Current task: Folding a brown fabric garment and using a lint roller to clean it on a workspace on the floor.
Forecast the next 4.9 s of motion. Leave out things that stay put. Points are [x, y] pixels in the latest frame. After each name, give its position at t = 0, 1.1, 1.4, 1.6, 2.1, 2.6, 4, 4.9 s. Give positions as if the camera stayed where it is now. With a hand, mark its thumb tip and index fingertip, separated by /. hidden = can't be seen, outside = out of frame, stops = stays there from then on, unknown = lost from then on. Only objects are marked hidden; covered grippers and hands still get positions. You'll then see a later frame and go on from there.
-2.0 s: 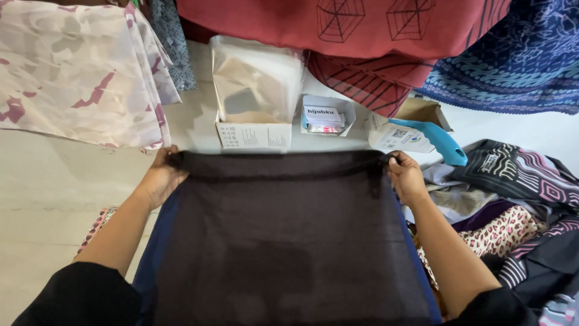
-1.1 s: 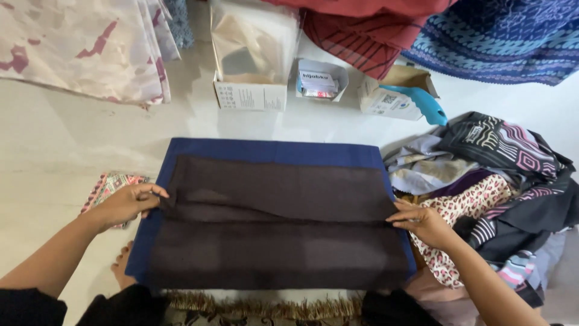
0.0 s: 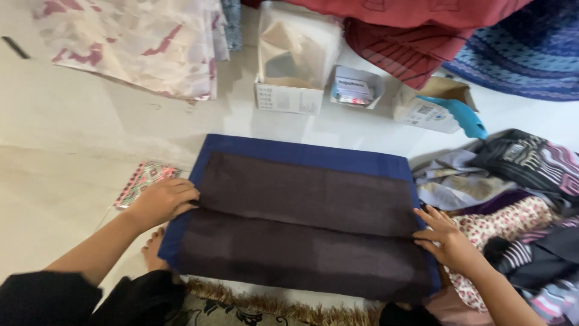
dark brown fabric garment: [305, 228] [299, 228] [299, 229] [298, 227] [298, 219] [303, 198] [303, 205] [303, 205]
blue-handled lint roller: [456, 110] [456, 110] [456, 110] [456, 110] [456, 110] [456, 110] [456, 110] [390, 172]
left hand: [192, 205]/[195, 196] [208, 162]/[207, 151] [220, 156]/[213, 154] [214, 158]/[209, 155] [212, 143]/[208, 143] [222, 128]/[217, 126] [197, 155]/[185, 137] [232, 175]/[226, 151]
right hand: [422, 246]/[415, 238] [400, 190]/[407, 178] [392, 189]/[398, 186] [396, 182]/[401, 181] [403, 163]/[408, 166] [401, 149]/[407, 152] [509, 119]/[489, 127] [431, 193]/[431, 170]

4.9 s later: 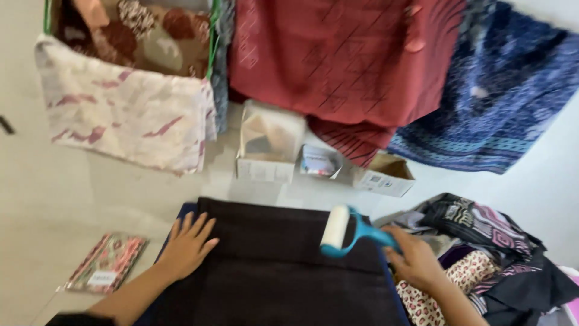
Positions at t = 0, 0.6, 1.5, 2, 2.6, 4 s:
blue-handled lint roller: [355, 232] [261, 238] [390, 256] [303, 232] [356, 234] [230, 231]
left hand: [214, 242]/[209, 219] [225, 238]/[218, 223] [227, 242]/[222, 224] [227, 234]/[224, 217] [225, 239]/[220, 219] [187, 246]/[184, 225]
right hand: [388, 248]/[386, 229] [271, 225]/[286, 229] [405, 245]/[417, 258] [316, 214]/[331, 226] [367, 216]/[380, 226] [240, 212]/[255, 221]

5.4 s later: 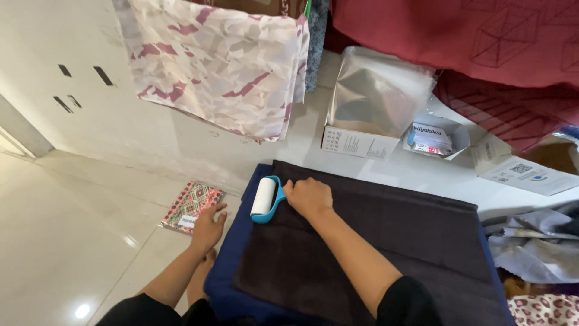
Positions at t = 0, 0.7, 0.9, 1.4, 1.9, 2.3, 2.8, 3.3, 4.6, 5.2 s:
blue-handled lint roller: [272, 197] [282, 199] [278, 199] [298, 202] [303, 189] [281, 183] [267, 178] [315, 186] [564, 184] [564, 184]
left hand: [224, 215]/[226, 207] [247, 210]/[247, 200] [247, 209]/[248, 202] [256, 213]/[261, 208] [261, 217]/[252, 209] [255, 219]/[247, 213] [255, 219]/[247, 213] [256, 216]/[248, 203] [276, 254]/[274, 246] [233, 288]/[244, 277]
right hand: [291, 184]/[303, 199] [299, 187]/[311, 199] [296, 186]/[308, 199] [318, 188]/[331, 202] [323, 176]/[334, 189] [302, 169]/[310, 185] [286, 166]/[295, 183] [336, 174]/[352, 200] outside outside

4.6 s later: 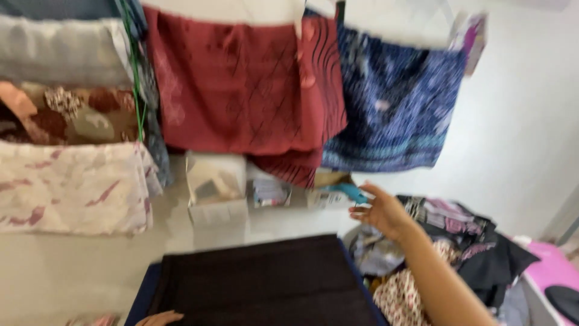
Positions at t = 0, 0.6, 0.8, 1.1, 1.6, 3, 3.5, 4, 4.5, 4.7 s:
dark brown fabric garment: [258, 288] [256, 289] [255, 287] [257, 275] [252, 281] [253, 303] [258, 294] [248, 306] stops
left hand: outside/[181, 324] outside outside outside outside outside [156, 281]/[149, 286] [150, 300]/[141, 304] [150, 298]/[146, 295] [151, 296]/[144, 301]
right hand: [368, 186]/[358, 189] outside/[363, 315] [374, 319]/[364, 311] [367, 297]/[366, 300] [362, 304]/[360, 297] [377, 288]/[377, 292] [334, 249]/[336, 245] [333, 258]/[333, 255] stops

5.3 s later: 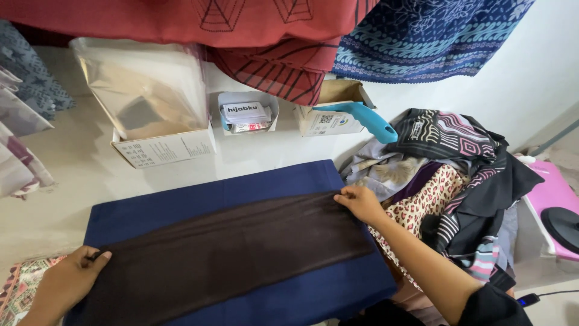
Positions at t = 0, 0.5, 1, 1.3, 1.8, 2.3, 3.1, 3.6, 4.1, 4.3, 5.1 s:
dark brown fabric garment: [226, 254] [244, 249] [247, 252] [242, 250] [229, 238] [243, 255] [193, 248] [192, 255] [181, 254] [185, 249] [251, 266]
left hand: [106, 256]/[99, 264] [115, 250]/[103, 244] [110, 251]/[103, 250] [84, 250]/[84, 238] outside [5, 249]/outside outside outside outside outside [61, 253]/[63, 244]
right hand: [339, 198]/[343, 203] [339, 200]/[342, 192] [339, 198]/[340, 197] [349, 192]/[347, 190] [408, 181]/[402, 171] [393, 178]/[390, 166] [340, 245]/[331, 226] [319, 236]/[315, 234] [320, 249]/[315, 242] [321, 244]/[318, 240] [376, 181]/[377, 176]

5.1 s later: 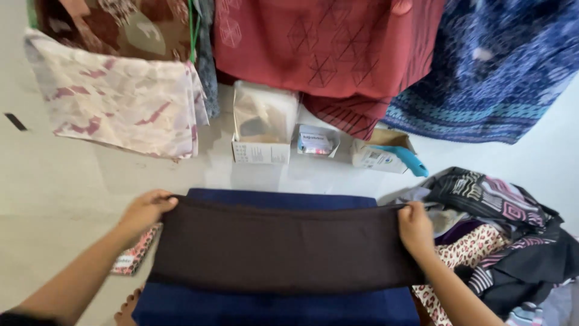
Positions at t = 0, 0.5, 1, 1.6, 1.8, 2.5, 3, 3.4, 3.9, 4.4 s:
dark brown fabric garment: [289, 248] [285, 241] [288, 240] [288, 240] [288, 240] [287, 233] [290, 235] stops
left hand: [174, 201]/[174, 197] [203, 204]/[199, 204] [275, 233]/[278, 211] [229, 245]/[227, 215] [213, 238]/[210, 214] [203, 243]/[195, 237] [208, 251]/[206, 242] [206, 246]/[194, 235] [207, 247]/[203, 237] [207, 249]/[196, 241]
right hand: [406, 209]/[408, 205] [380, 217]/[385, 219] [294, 231]/[293, 211] [355, 232]/[367, 212] [359, 233]/[372, 214] stops

